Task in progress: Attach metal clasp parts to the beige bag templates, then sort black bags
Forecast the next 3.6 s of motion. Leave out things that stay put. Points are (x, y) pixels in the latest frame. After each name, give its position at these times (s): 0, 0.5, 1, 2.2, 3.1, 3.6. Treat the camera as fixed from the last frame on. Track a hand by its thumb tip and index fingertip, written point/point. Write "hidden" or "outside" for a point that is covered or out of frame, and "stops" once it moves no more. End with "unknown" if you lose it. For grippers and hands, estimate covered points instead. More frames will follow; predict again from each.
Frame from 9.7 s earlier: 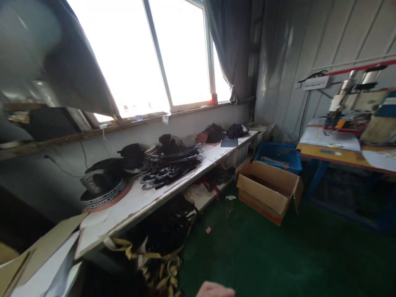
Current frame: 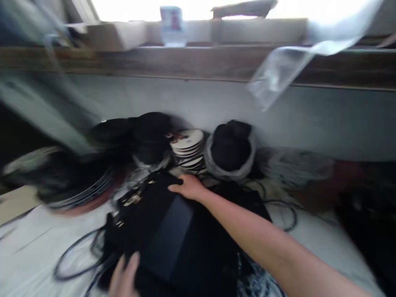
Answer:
stack of black bag panels with handles: (170, 235) hidden hidden outside stops
stack of black bag panels with handles: hidden hidden hidden (246, 245) (218, 249) (218, 264)

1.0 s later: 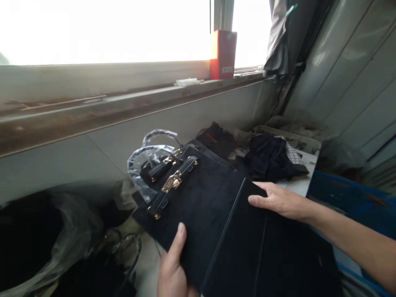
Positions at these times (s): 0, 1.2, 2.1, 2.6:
stack of black bag panels with handles: (238, 239) (180, 216) stops
left hand: (175, 224)/(178, 216) outside unknown

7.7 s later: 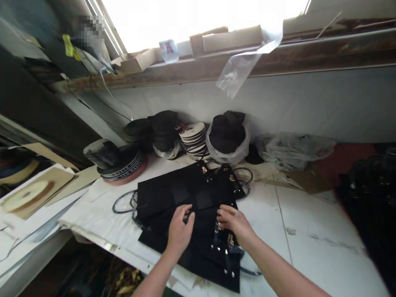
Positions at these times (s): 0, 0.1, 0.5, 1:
stack of black bag panels with handles: (183, 191) (183, 191) (176, 189) (195, 194)
left hand: (193, 211)/(192, 205) (182, 193)/(181, 188) (180, 170)/(173, 167) (206, 175)/(202, 169)
right hand: (219, 209)/(221, 206) (206, 196)/(207, 195) (197, 179)/(197, 184) (225, 191)/(226, 197)

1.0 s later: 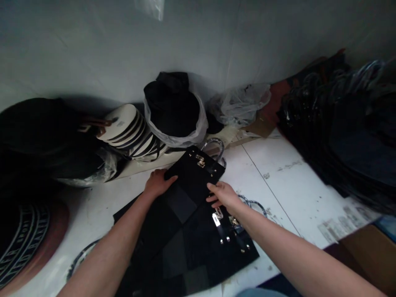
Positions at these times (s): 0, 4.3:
stack of black bag panels with handles: (174, 208) (318, 141)
left hand: (175, 176)/(166, 170) (376, 124)/(370, 116)
right hand: (207, 183)/(211, 187) outside

